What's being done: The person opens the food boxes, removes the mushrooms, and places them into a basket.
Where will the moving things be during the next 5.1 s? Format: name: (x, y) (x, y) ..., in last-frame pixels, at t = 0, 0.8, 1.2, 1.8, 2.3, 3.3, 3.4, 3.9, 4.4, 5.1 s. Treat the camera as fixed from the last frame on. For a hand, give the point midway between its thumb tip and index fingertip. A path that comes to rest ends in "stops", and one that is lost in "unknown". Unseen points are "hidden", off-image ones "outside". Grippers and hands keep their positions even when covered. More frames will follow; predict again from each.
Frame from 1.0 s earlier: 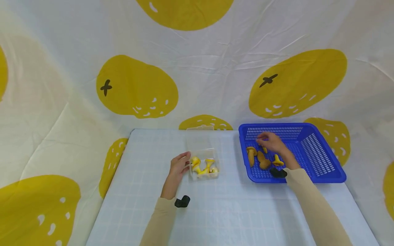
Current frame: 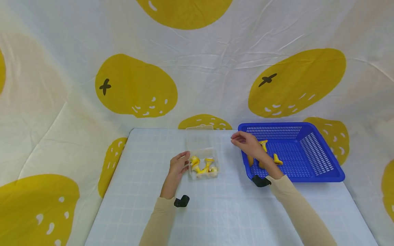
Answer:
yellow mushroom with dark-centred cap: (202, 172) (202, 172) (201, 171) (199, 171) (206, 158) (238, 142) (241, 141) (252, 138) (260, 142) (257, 145)
right hand: (232, 141) (204, 159) (197, 169) (199, 172) (204, 159) (239, 138) (242, 137) (253, 134) (260, 140) (255, 140)

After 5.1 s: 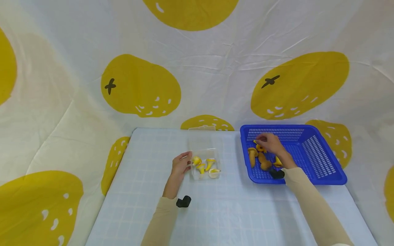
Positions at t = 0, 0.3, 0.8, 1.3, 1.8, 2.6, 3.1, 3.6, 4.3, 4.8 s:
yellow mushroom with pale cap: (201, 168) (201, 168) (201, 168) (201, 168) (201, 168) (201, 168) (204, 167) (213, 156) (241, 142) (258, 141)
right hand: (257, 141) (251, 140) (236, 141) (217, 147) (203, 157) (198, 168) (203, 162) (216, 152) (246, 140) (263, 139)

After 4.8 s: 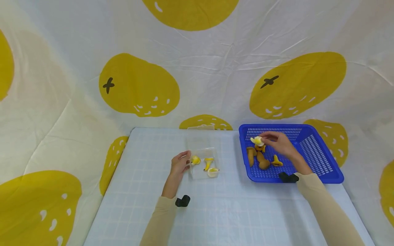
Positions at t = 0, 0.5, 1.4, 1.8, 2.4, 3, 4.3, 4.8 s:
yellow mushroom with pale cap: (257, 141) (264, 145) (270, 151) stops
yellow mushroom with white stem tip: (195, 161) (195, 161) (195, 161) (195, 161) (195, 161) (195, 161) (196, 161) (204, 161)
right hand: (262, 139) (269, 144) (267, 146) (255, 144) (234, 145) (213, 152) (193, 164) (203, 155)

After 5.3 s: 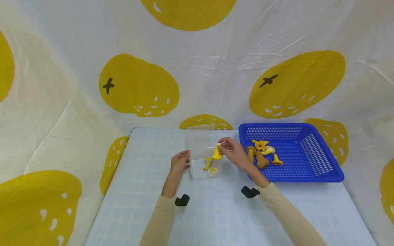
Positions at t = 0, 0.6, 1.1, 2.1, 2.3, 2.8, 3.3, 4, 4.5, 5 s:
yellow mushroom with white stem tip: (217, 153) (239, 148) (255, 154) (255, 170) (253, 168) stops
right hand: (218, 145) (242, 140) (259, 147) (254, 165) (253, 162) (248, 152) (236, 149) (212, 153) (203, 159) (205, 162)

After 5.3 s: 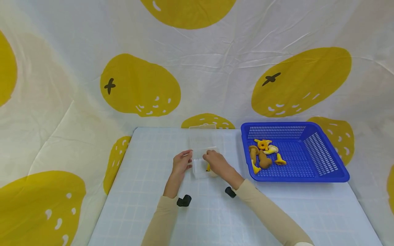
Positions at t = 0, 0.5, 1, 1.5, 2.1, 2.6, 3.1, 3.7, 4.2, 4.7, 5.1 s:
slender yellow mushroom: (208, 167) (207, 162) (213, 154) (228, 149) (251, 150) (267, 162) (272, 171) stops
right hand: (206, 161) (207, 160) (214, 152) (230, 148) (255, 151) (272, 162) (275, 169) (268, 162) (255, 154) (237, 152) (221, 155)

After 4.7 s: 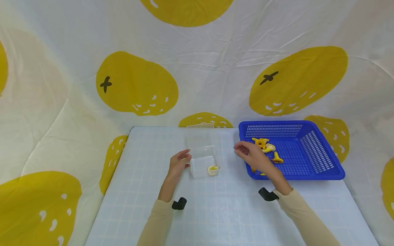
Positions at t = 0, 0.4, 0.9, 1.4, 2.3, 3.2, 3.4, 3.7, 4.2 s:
yellow mushroom with round cream cap: (213, 170) (213, 170) (213, 170) (212, 171) (206, 166) (224, 151) (232, 149) (246, 148) (267, 153)
right hand: (235, 151) (219, 154) (205, 164) (206, 169) (205, 165) (226, 152) (234, 151) (249, 150) (270, 156)

